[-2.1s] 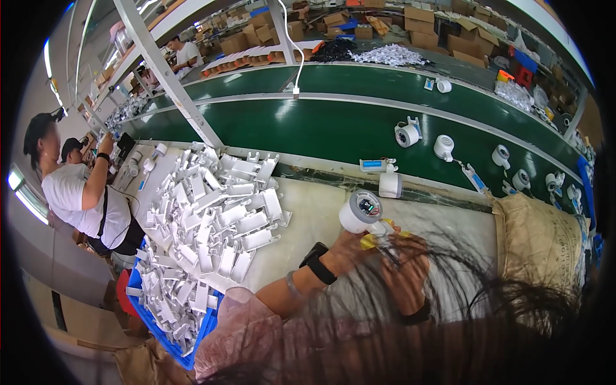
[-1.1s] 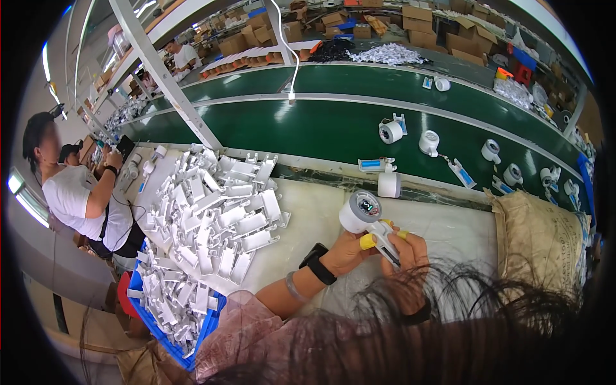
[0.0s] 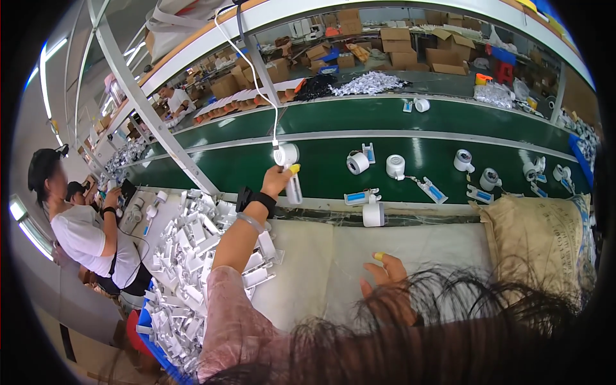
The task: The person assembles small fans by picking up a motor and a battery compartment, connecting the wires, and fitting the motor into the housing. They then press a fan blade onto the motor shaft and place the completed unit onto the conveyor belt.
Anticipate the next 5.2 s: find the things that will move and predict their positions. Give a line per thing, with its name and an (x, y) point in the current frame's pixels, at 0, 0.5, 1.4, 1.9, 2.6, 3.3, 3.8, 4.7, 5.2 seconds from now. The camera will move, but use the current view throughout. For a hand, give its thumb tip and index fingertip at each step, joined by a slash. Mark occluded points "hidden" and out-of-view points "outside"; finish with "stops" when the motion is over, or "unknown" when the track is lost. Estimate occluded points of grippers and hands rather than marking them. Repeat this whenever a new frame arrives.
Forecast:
white fan body with handle: (288, 164) (294, 161) (270, 168) stops
white fan body with handle: (360, 160) (360, 160) (334, 176) (366, 295) (339, 313) (340, 300) (331, 300) (327, 282) (331, 284)
left hand: (296, 170)/(292, 172) (292, 172)/(282, 163) (338, 199)/(331, 172) (368, 316)/(387, 298) (360, 290)/(368, 267) (362, 284)/(371, 267) (358, 281)/(368, 273) (362, 287)/(367, 272) (363, 295)/(369, 280)
right hand: (363, 282)/(370, 266) (372, 283)/(374, 270) (369, 280)/(374, 266) (377, 273)/(374, 271) (362, 298)/(380, 301) (371, 306)/(372, 302) (380, 304)/(373, 300) (374, 290)/(373, 286) (374, 294)/(372, 288)

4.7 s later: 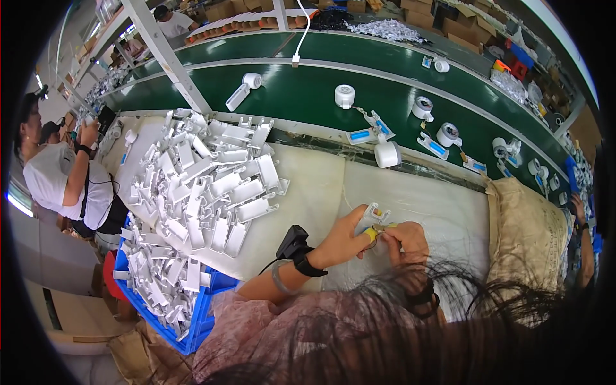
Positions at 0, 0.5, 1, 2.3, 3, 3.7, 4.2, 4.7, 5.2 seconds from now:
white fan body with handle: (373, 225) (375, 227) (373, 229) (367, 234) (234, 81) stops
white fan body with handle: (351, 102) (351, 102) (351, 102) (351, 102) (351, 102) (278, 96) (309, 156) (306, 185) (312, 211)
left hand: (374, 232)/(379, 215) (375, 240)/(380, 224) (373, 242)/(380, 227) (371, 232)/(375, 225) (298, 98)/(293, 93) (317, 125)/(318, 118) (320, 166)/(322, 147) (329, 189)/(328, 183) (328, 180)/(332, 179)
right hand: (385, 237)/(388, 231) (385, 240)/(387, 234) (385, 240)/(388, 233) (379, 236)/(381, 232) (363, 139)/(365, 131) (313, 140)/(331, 140) (318, 183)/(316, 177) (347, 181)/(348, 162) (352, 201)/(344, 197)

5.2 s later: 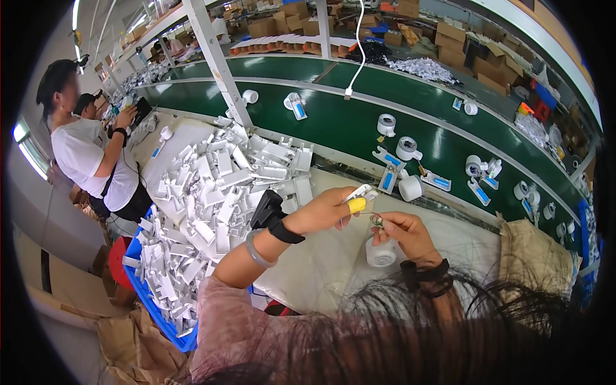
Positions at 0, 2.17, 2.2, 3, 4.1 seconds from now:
white fan body with handle: (372, 224) (386, 225) (385, 225) (352, 209) (270, 103)
white fan body with handle: (387, 130) (387, 130) (387, 130) (387, 130) (328, 154)
left hand: (362, 207)/(365, 207) (386, 236)/(392, 215) (385, 236)/(392, 215) (358, 190)/(364, 192) (341, 156)/(347, 157)
right hand: (381, 230)/(374, 225) (392, 234)/(396, 228) (392, 235)/(396, 229) (378, 217)/(382, 206) (345, 181)/(358, 176)

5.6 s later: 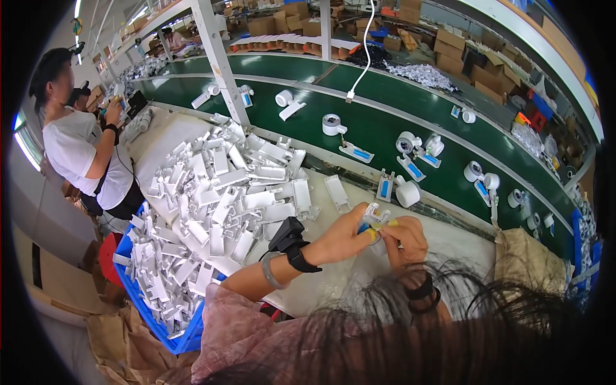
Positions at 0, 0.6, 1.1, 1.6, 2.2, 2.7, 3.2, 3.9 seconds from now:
white fan body with handle: (375, 222) (377, 226) (379, 227) (376, 229) (363, 210) (340, 121) (324, 106) (324, 106)
white fan body with handle: (339, 132) (339, 132) (339, 132) (339, 132) (339, 132) (305, 122) (340, 135) (387, 227)
left hand: (373, 233)/(375, 218) (374, 239)/(375, 219) (376, 241)/(381, 223) (372, 239)/(379, 220) (361, 194)/(366, 188) (316, 130)/(310, 128) (339, 122)/(342, 125) (384, 245)/(387, 222)
right hand: (382, 233)/(386, 228) (383, 235)/(385, 231) (385, 237)/(388, 232) (384, 237)/(387, 233) (379, 203)/(382, 201) (356, 121)/(359, 114) (371, 168)/(371, 143) (386, 228)/(385, 220)

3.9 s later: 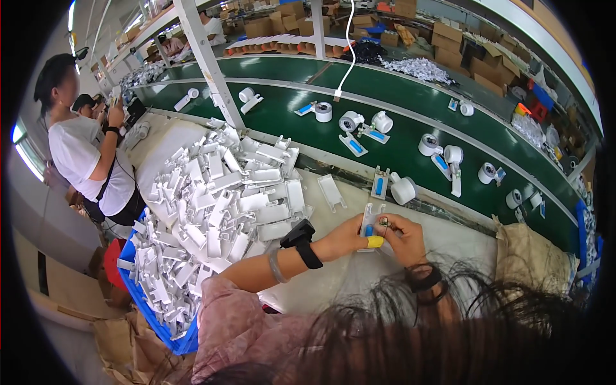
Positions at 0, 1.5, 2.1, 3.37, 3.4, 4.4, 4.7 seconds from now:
white fan body with handle: (372, 227) (384, 222) (384, 226) (374, 214) (372, 210) (342, 125) (342, 125)
white fan body with handle: (350, 129) (350, 129) (350, 129) (350, 129) (350, 129) (317, 113) (364, 210)
left hand: (379, 244)/(383, 220) (382, 237)/(385, 224) (381, 240)/(387, 228) (370, 216)/(373, 207) (366, 208)/(370, 196) (323, 113)/(320, 106) (357, 212)/(371, 194)
right hand: (382, 226)/(380, 218) (395, 239)/(399, 235) (395, 240)/(398, 234) (392, 214)/(393, 212) (392, 206)/(393, 205) (370, 183)/(372, 165) (373, 212)/(369, 205)

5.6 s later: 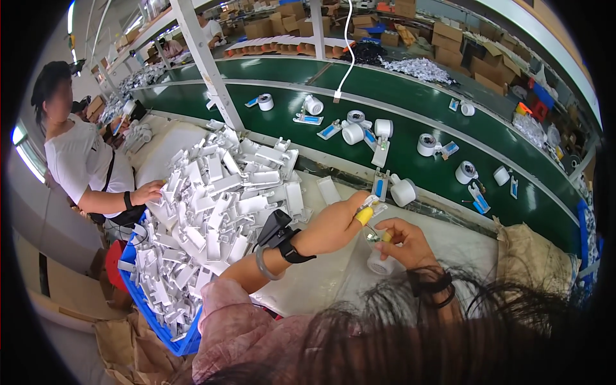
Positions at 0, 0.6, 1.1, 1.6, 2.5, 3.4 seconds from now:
white fan body with handle: (374, 231) (370, 216) (364, 216) (361, 215) (356, 217) (351, 206)
left hand: (362, 220)/(366, 204) (373, 231)/(377, 213) (375, 239)/(377, 224) (378, 238)/(379, 219) (373, 238)/(378, 226) (372, 237)/(371, 232)
right hand: (378, 248)/(378, 242) (386, 232)/(388, 228) (384, 235)/(387, 229) (386, 236)/(389, 231) (382, 239)/(384, 232) (380, 240)/(381, 234)

